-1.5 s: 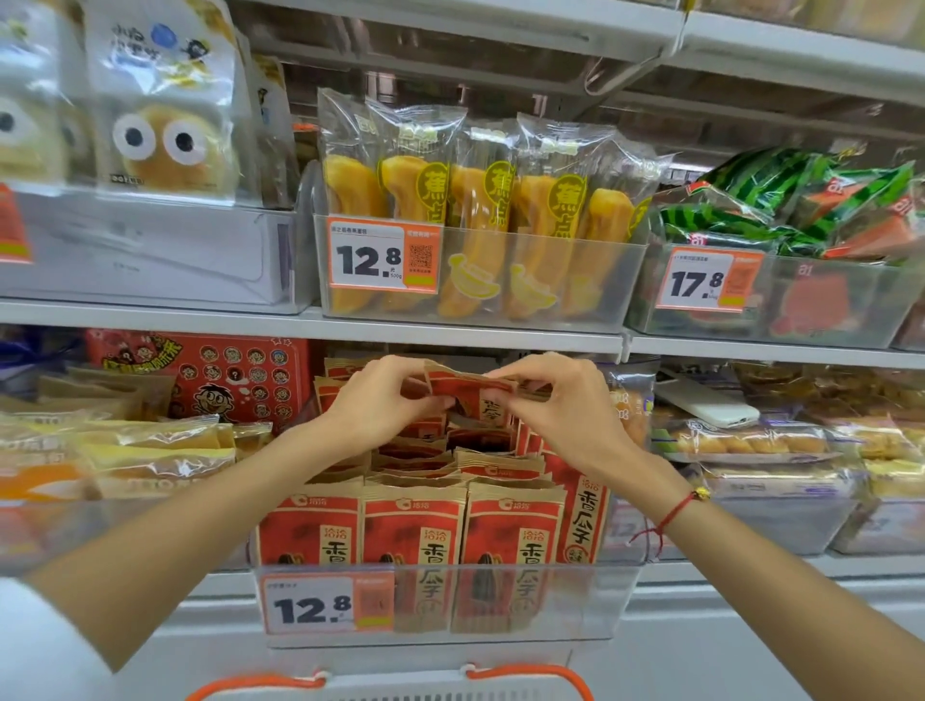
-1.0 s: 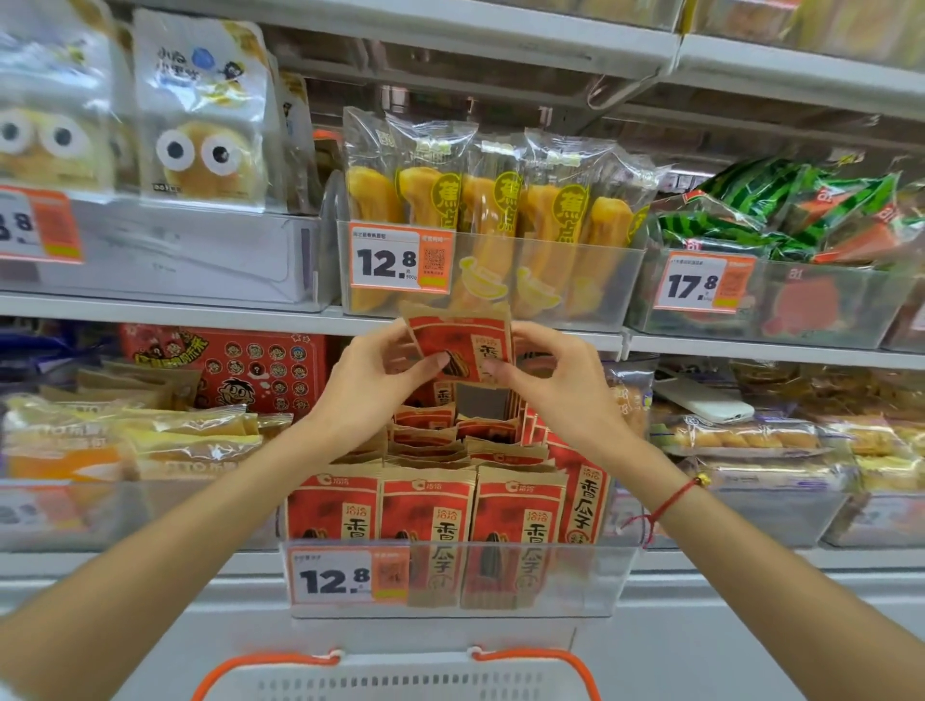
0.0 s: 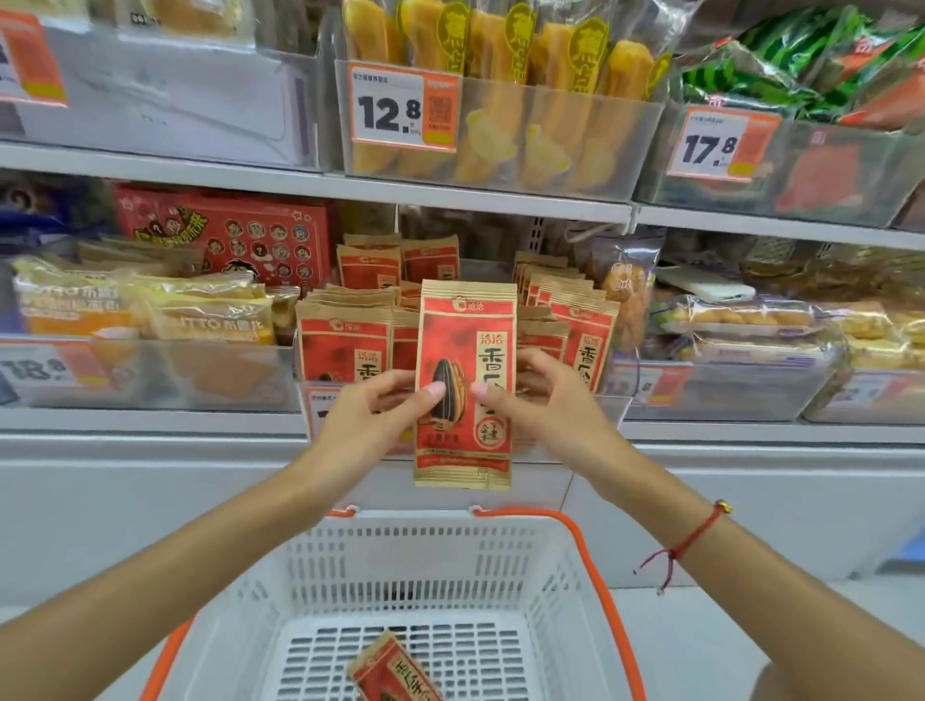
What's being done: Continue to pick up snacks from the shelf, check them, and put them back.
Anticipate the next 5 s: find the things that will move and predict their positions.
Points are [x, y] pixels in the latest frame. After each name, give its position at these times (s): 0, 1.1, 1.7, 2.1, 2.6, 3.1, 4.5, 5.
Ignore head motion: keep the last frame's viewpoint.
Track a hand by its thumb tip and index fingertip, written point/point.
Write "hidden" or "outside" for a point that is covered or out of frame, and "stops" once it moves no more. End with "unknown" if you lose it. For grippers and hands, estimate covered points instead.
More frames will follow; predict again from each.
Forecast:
red sunflower seed packet: [465, 384] [442, 327] [444, 336] [457, 359] [494, 381] [497, 394] [450, 322] [503, 189]
left hand: [442, 379]/[450, 373] [424, 342]/[423, 319] [461, 345]/[450, 314] [434, 353]/[450, 323] [459, 392]/[468, 355] [464, 399]/[478, 357] [430, 340]/[423, 312] [479, 198]/[474, 171]
right hand: [467, 383]/[480, 353] [466, 386]/[471, 334] [448, 397]/[456, 332] [459, 379]/[497, 343] [528, 319]/[546, 306] [541, 312]/[557, 308] [513, 324]/[490, 321] [532, 220]/[534, 185]

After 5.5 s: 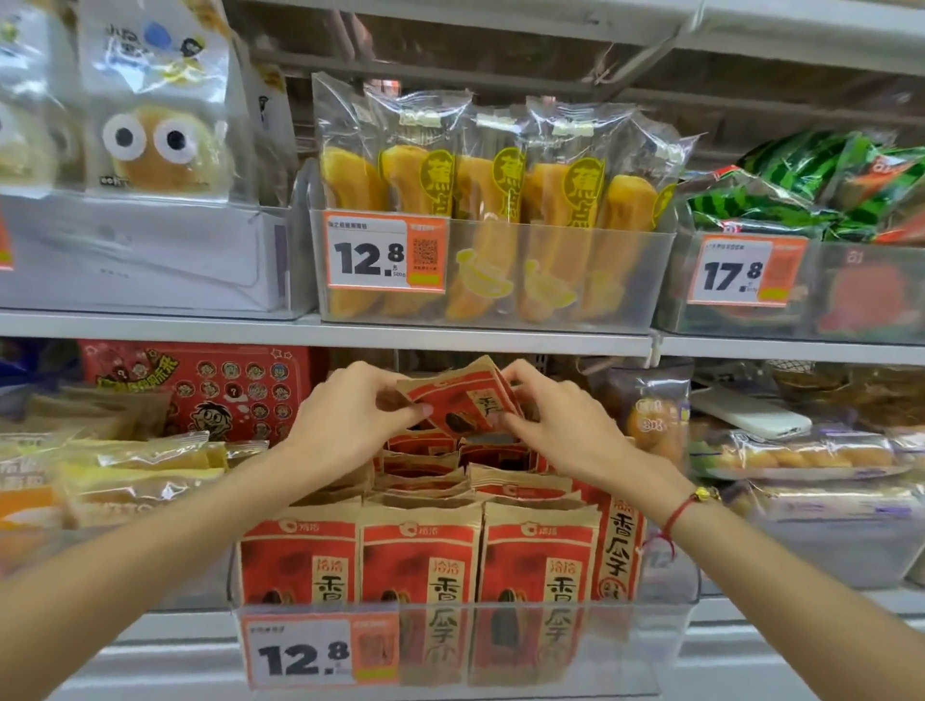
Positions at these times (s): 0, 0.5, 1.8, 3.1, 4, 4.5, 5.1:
red sunflower seed packet: [465, 400] [482, 425] [494, 427] hidden hidden hidden hidden
red sunflower seed packet: [617, 538] [617, 538] [617, 538] [617, 542] [605, 534] [648, 525] [450, 628]
left hand: [435, 403]/[440, 388] [467, 409]/[471, 397] [476, 413]/[492, 396] [548, 561]/[520, 442] [512, 532]/[510, 444] [572, 512]/[558, 432] [429, 585]/[427, 527]
right hand: [493, 412]/[494, 386] [499, 405]/[478, 403] [513, 430]/[488, 412] [613, 510]/[581, 460] [596, 498]/[584, 455] [635, 461]/[638, 440] [468, 560]/[470, 496]

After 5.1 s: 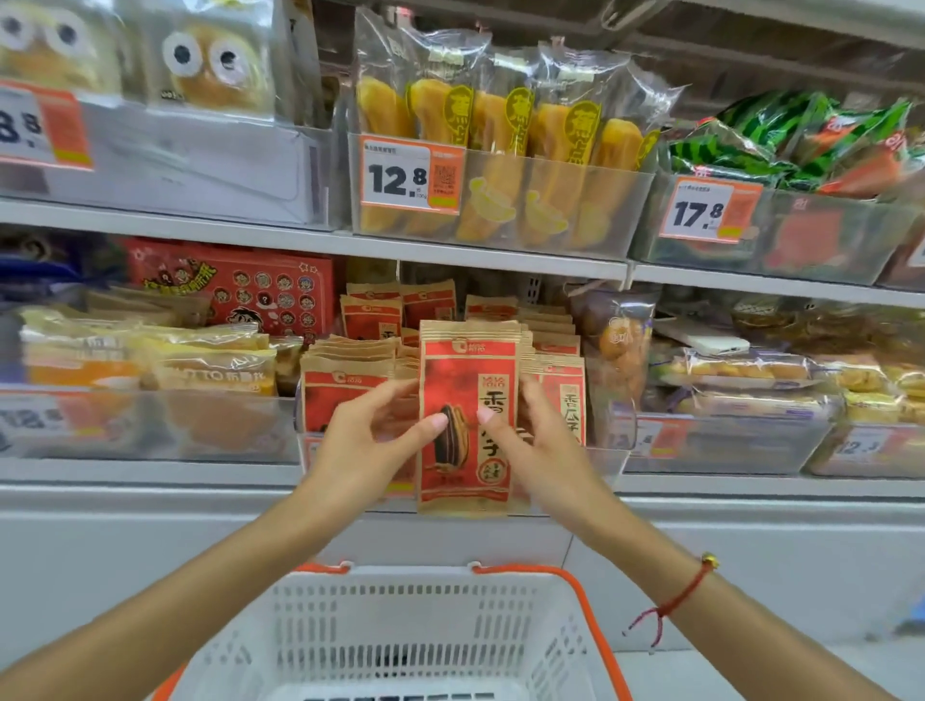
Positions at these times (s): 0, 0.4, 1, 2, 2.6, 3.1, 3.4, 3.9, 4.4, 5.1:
red sunflower seed packet: [468, 418] [460, 443] [466, 443] [430, 403] [482, 495] [469, 429] [439, 407] [462, 424] [454, 413] [653, 319]
left hand: [447, 415]/[447, 379] [442, 448]/[443, 434] [440, 439]/[450, 421] [458, 419]/[454, 379] [463, 474]/[488, 455] [437, 435]/[444, 404] [416, 419]/[417, 393] [483, 451]/[462, 420] [435, 418]/[418, 401] [559, 361]/[545, 335]
right hand: [475, 402]/[477, 363] [481, 423]/[477, 404] [495, 433]/[479, 412] [434, 507]/[446, 394] [510, 421]/[519, 412] [494, 440]/[506, 389] [490, 452]/[494, 396] [438, 492]/[483, 384] [501, 426]/[465, 422] [655, 302]/[656, 294]

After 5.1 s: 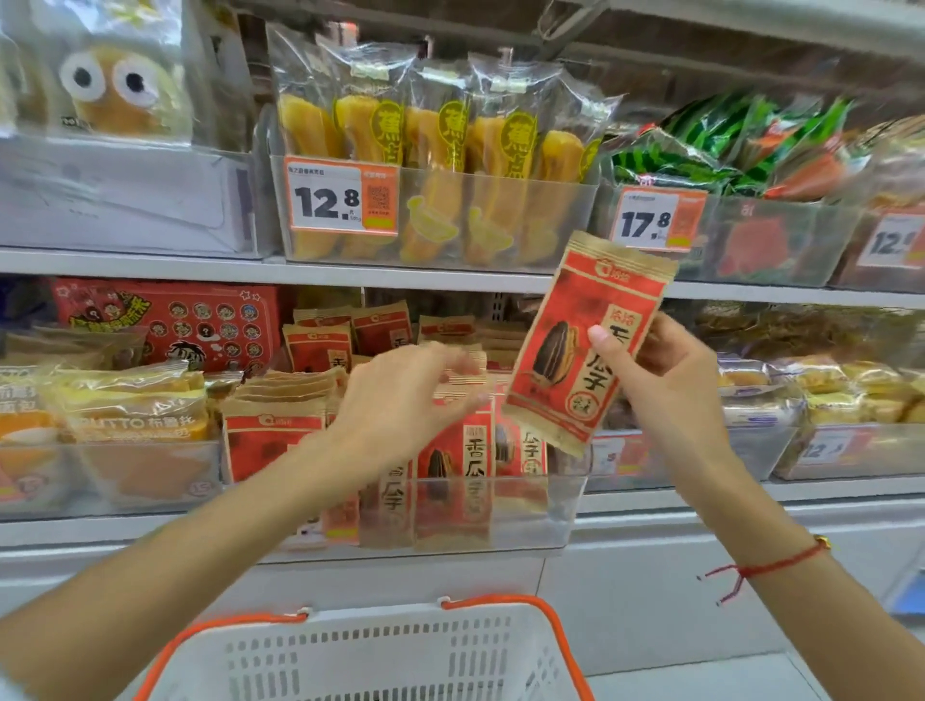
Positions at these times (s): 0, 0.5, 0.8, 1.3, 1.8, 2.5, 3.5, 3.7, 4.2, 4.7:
red sunflower seed packet: [590, 344] [556, 345] [551, 395] [539, 427] [507, 447] stops
red sunflower seed packet: hidden hidden hidden hidden [528, 376] [535, 350] [565, 358] [502, 426] [439, 468] [470, 496]
left hand: [501, 390]/[488, 360] [465, 414]/[507, 364] [465, 413]/[507, 367] [487, 430]/[463, 349] [524, 392]/[509, 389] [521, 378]/[503, 382] [509, 320]/[517, 361] [489, 417]/[497, 400] [419, 475]/[427, 459] [440, 507]/[446, 489]
right hand: [594, 324]/[596, 315] [522, 358]/[539, 284] [521, 422]/[506, 348] [512, 456]/[520, 394] [522, 346]/[513, 370] [536, 353]/[558, 360] [602, 285]/[597, 286] [533, 352]/[528, 347] [446, 482]/[450, 451] [498, 438]/[492, 435]

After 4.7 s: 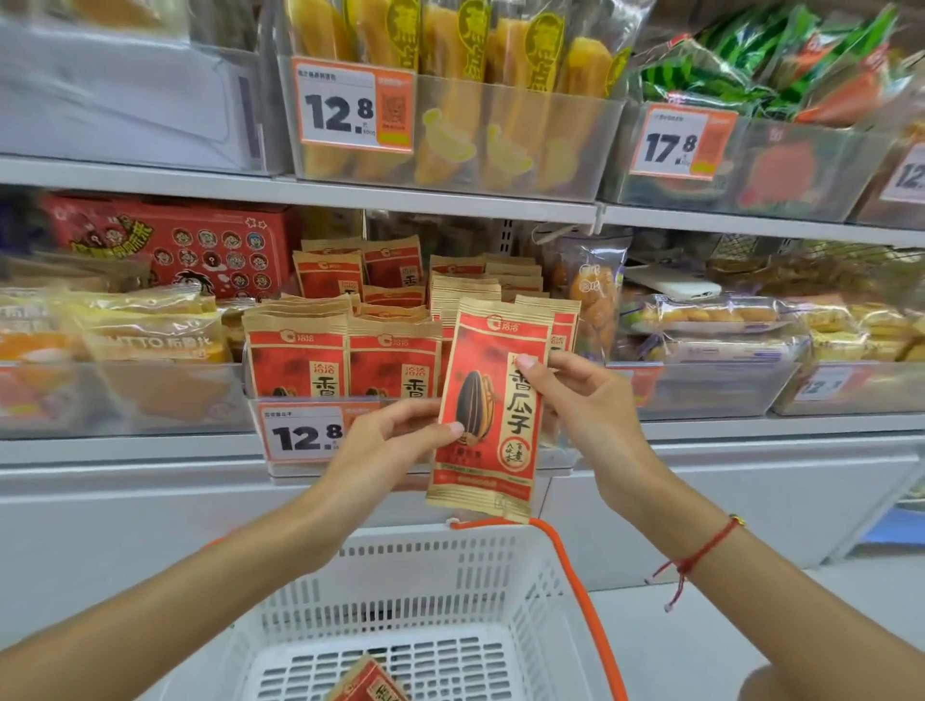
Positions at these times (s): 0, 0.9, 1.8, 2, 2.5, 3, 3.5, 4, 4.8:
red sunflower seed packet: [491, 409] [492, 403] [445, 373] [456, 390] [494, 427] [458, 382] [461, 377] [472, 385] [480, 278]
left hand: [462, 418]/[467, 403] [457, 431]/[466, 401] [437, 365]/[448, 360] [428, 378]/[438, 349] [460, 410]/[462, 380] [421, 383]/[424, 360] [449, 390]/[434, 364] [438, 372]/[431, 342] [440, 255]/[438, 224]
right hand: [519, 355]/[513, 353] [514, 373]/[496, 373] [444, 455]/[492, 329] [458, 415]/[494, 365] [512, 360]/[525, 347] [484, 405]/[492, 323] [429, 446]/[487, 323] [489, 385]/[449, 392] [580, 273]/[563, 279]

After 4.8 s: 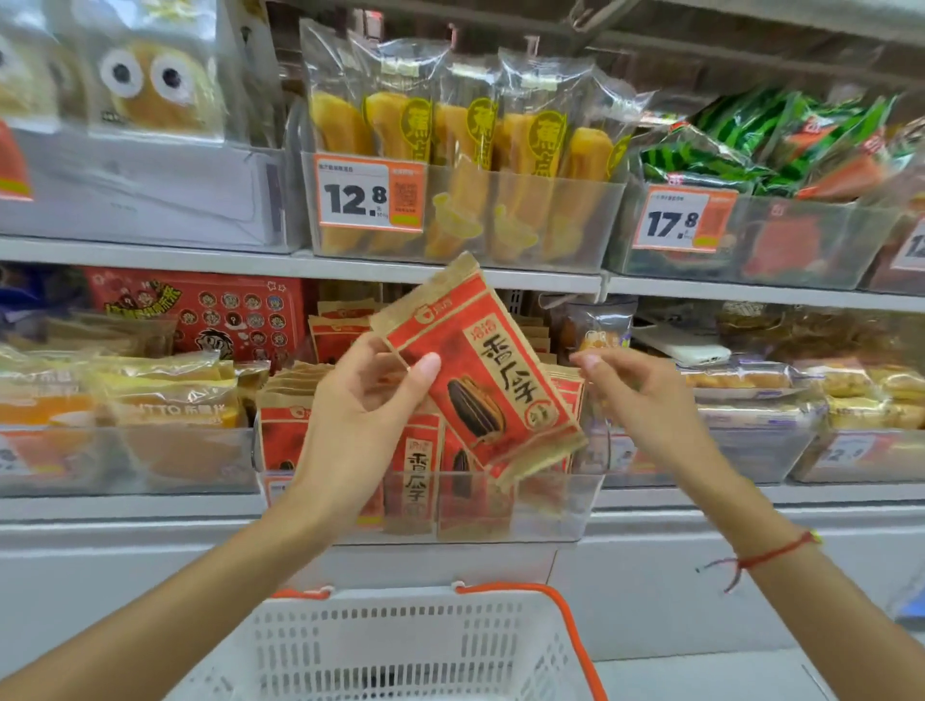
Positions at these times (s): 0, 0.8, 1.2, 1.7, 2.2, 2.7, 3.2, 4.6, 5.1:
red sunflower seed packet: [478, 373] [547, 341] [538, 364] [543, 372] hidden hidden hidden hidden hidden
red sunflower seed packet: hidden hidden hidden hidden [537, 380] [555, 307] [488, 294] [413, 421] [448, 450]
left hand: [440, 351]/[439, 321] [540, 328]/[526, 324] [549, 375]/[543, 380] [561, 380]/[534, 402] [499, 378]/[507, 336] [533, 348]/[529, 310] [456, 343]/[464, 308] [396, 443]/[397, 422] [420, 475]/[423, 448]
right hand: [581, 353]/[565, 357] [564, 405]/[568, 388] [555, 408]/[551, 368] [544, 348]/[531, 347] [536, 371]/[533, 364] [566, 269]/[553, 261] [496, 329]/[508, 294] [459, 481]/[462, 435] [470, 460]/[468, 434]

